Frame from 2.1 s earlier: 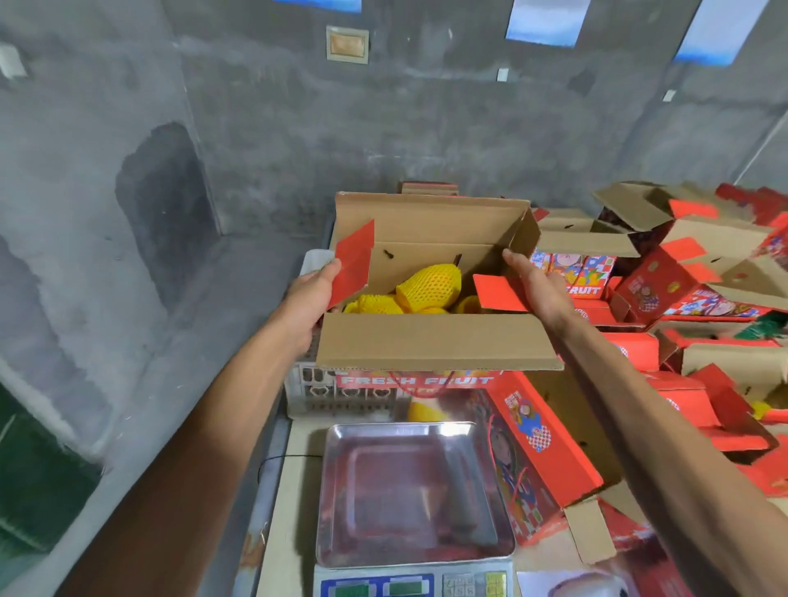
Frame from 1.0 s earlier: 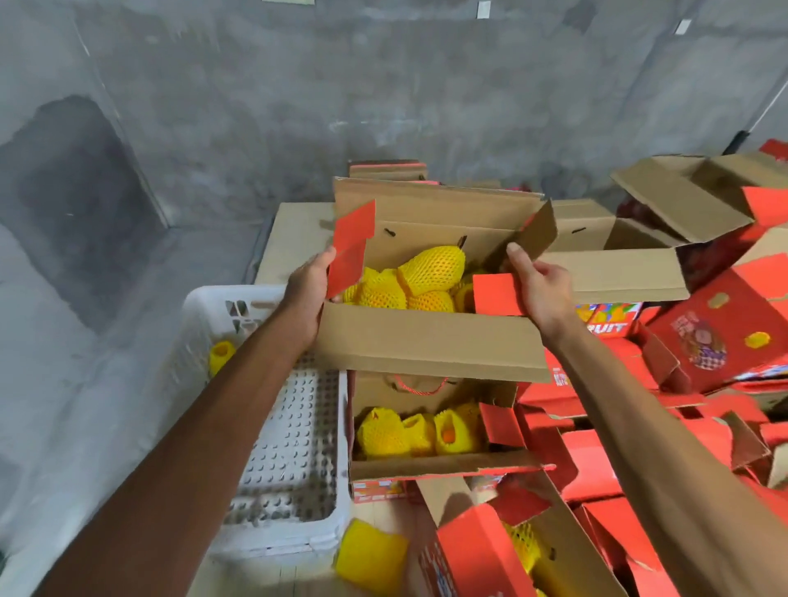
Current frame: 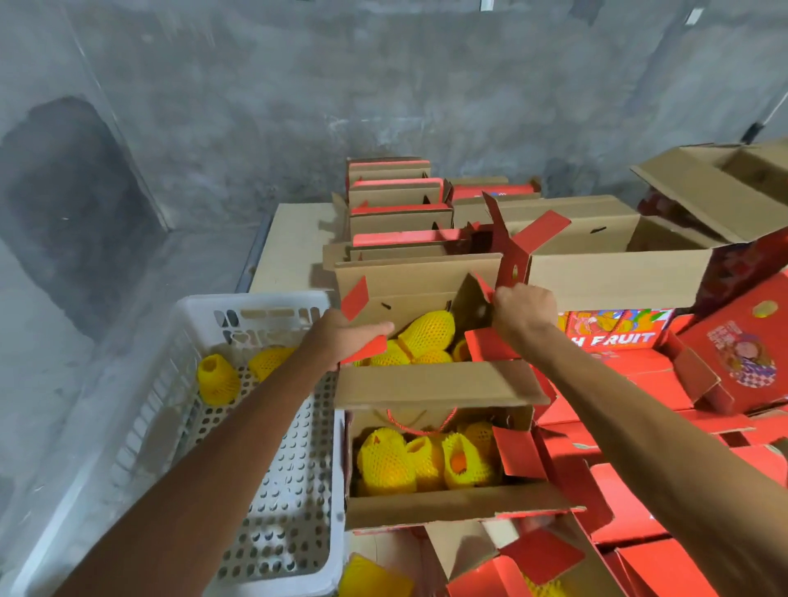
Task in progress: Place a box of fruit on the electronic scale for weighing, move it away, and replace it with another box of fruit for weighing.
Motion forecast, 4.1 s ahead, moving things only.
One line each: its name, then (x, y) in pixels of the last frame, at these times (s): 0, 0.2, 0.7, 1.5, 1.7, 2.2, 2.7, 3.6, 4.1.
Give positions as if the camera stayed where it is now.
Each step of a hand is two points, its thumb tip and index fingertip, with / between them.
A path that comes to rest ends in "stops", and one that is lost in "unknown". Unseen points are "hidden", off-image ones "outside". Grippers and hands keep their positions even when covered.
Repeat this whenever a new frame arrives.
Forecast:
red cardboard fruit box: (406, 249) (406, 249) (406, 249) (399, 262) (394, 269) (407, 251) (346, 146) hidden hidden
left hand: (393, 322)/(353, 335) (389, 310)/(367, 339) (352, 331)/(341, 323) (403, 290)/(402, 277) (401, 296)/(396, 283) (405, 272)/(407, 255) (348, 161)/(333, 128) unknown
right hand: (500, 304)/(503, 306) (504, 311)/(498, 310) (491, 335)/(492, 327) (418, 256)/(422, 237) (416, 253)/(418, 242) (420, 224)/(425, 219) (422, 54)/(401, 55) outside outside

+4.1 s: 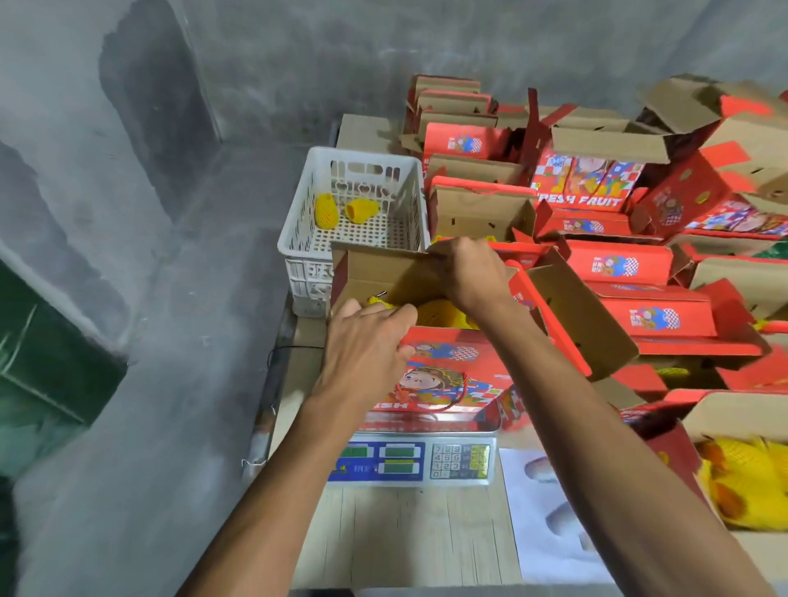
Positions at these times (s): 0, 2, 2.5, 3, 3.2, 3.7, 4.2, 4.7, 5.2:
fruit in yellow foam net: hidden hidden hidden (436, 284) (437, 296) (356, 531) outside (376, 554) (316, 402)
left hand: (410, 353)/(402, 335) (269, 451)/(317, 425) (270, 462)/(316, 443) (271, 493)/(317, 476) (312, 493)/(351, 479) (329, 485)/(363, 459) (391, 552)/(413, 548) (365, 517)/(375, 502) (320, 411)/(326, 399)

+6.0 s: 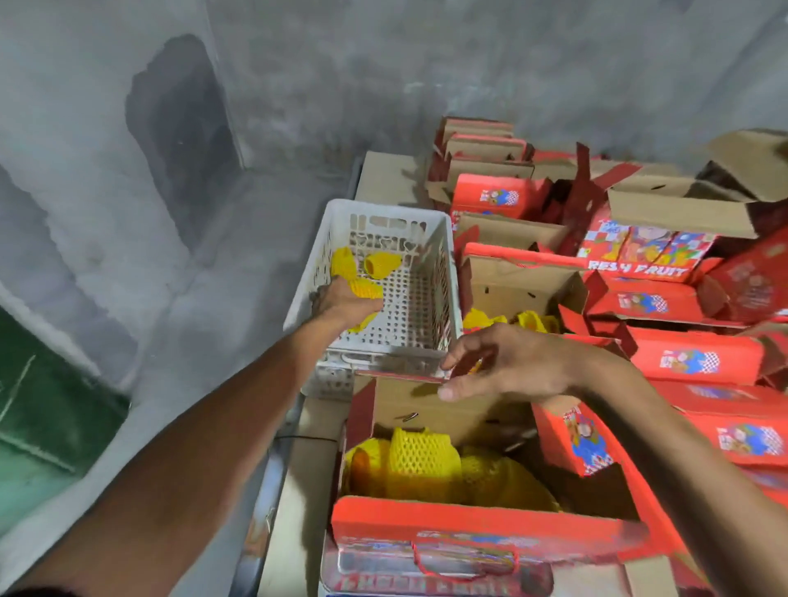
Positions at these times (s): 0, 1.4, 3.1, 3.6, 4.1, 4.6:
red cardboard fruit box: (474, 486) (465, 496) (436, 490) (46, 588) outside (118, 235)
fruit in yellow foam net: (362, 304) hidden hidden (423, 365) stops
left hand: (384, 301)/(343, 284) (339, 440)/(376, 464) (308, 492)/(324, 466) outside outside (1, 221)/(32, 218)
right hand: (440, 394)/(443, 376) (616, 394)/(574, 404) (571, 539)/(525, 472) (236, 531)/(219, 473) (125, 411)/(65, 423) (215, 224)/(174, 217)

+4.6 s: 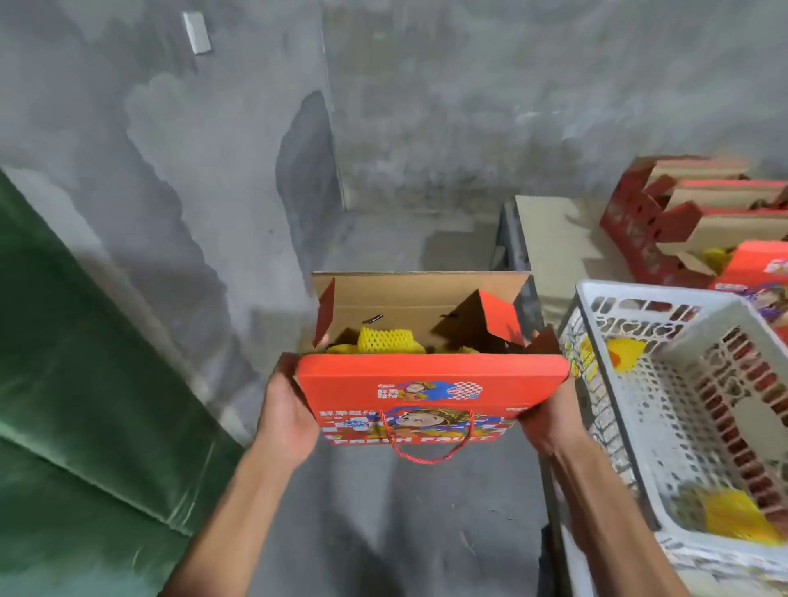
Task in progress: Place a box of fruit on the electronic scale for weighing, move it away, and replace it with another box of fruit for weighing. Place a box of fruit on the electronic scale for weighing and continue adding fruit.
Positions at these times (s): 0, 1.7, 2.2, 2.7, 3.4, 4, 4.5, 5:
red cardboard fruit box: (425, 367) outside outside outside outside outside outside outside
left hand: (298, 353)/(337, 352) (780, 191)/outside unknown
right hand: (534, 347)/(502, 347) outside unknown

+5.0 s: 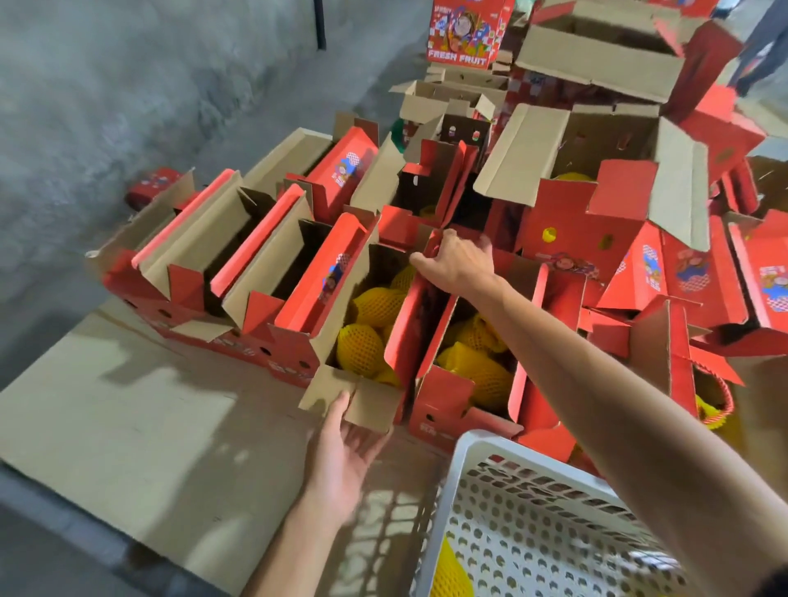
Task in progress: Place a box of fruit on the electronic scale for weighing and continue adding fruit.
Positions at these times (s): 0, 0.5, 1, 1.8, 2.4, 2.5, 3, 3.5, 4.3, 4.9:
red cardboard fruit box: (373, 322) (370, 321) (371, 321) (329, 550) hidden hidden hidden hidden outside outside
fruit in yellow foam net: (378, 306) (378, 306) (374, 304) (319, 392) outside outside hidden hidden outside outside
left hand: (348, 392)/(358, 395) (346, 321)/(326, 297) (344, 299)/(326, 288) (176, 408)/(114, 476) unknown
right hand: (417, 251)/(444, 245) (412, 291)/(416, 280) (429, 294)/(431, 295) (534, 424)/(518, 433) unknown

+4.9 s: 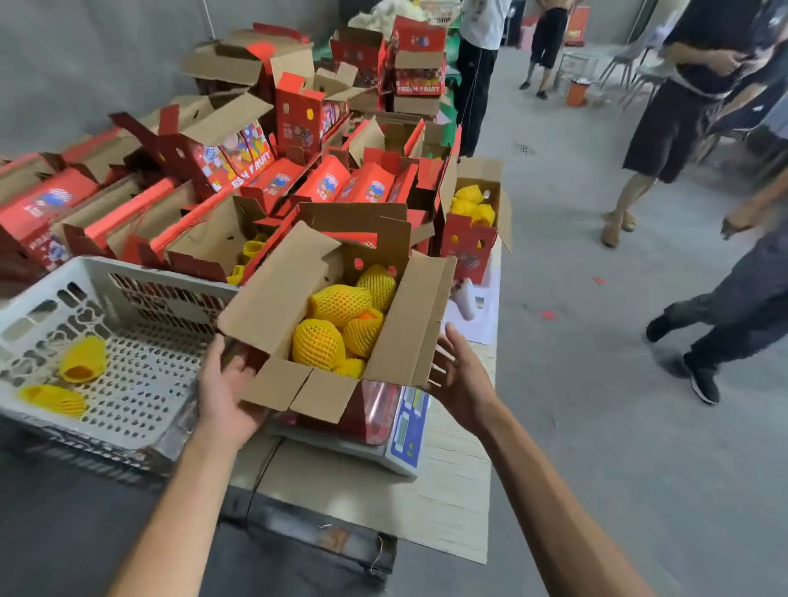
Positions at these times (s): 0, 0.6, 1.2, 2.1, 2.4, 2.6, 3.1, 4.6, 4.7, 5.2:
fruit in yellow foam net: (340, 304) (340, 304) (340, 304) (340, 304) (340, 304) (340, 304) (338, 303) (447, 492) (452, 491) (462, 497)
left hand: (224, 334)/(261, 335) (415, 419)/(428, 416) (418, 370)/(432, 365) (501, 423)/(490, 407) (498, 448)/(474, 427) (499, 460)/(471, 437) (457, 467)/(439, 435) (483, 479)/(455, 465) (492, 471)/(457, 467) (505, 457)/(471, 468)
right hand: (446, 324)/(419, 334) (524, 372)/(495, 386) (500, 315)/(475, 340) (496, 298)/(480, 320) (505, 311)/(480, 337) (504, 323)/(479, 345) (405, 282)/(387, 270) (464, 369)/(452, 372) (458, 366)/(449, 370) (387, 311)/(369, 311)

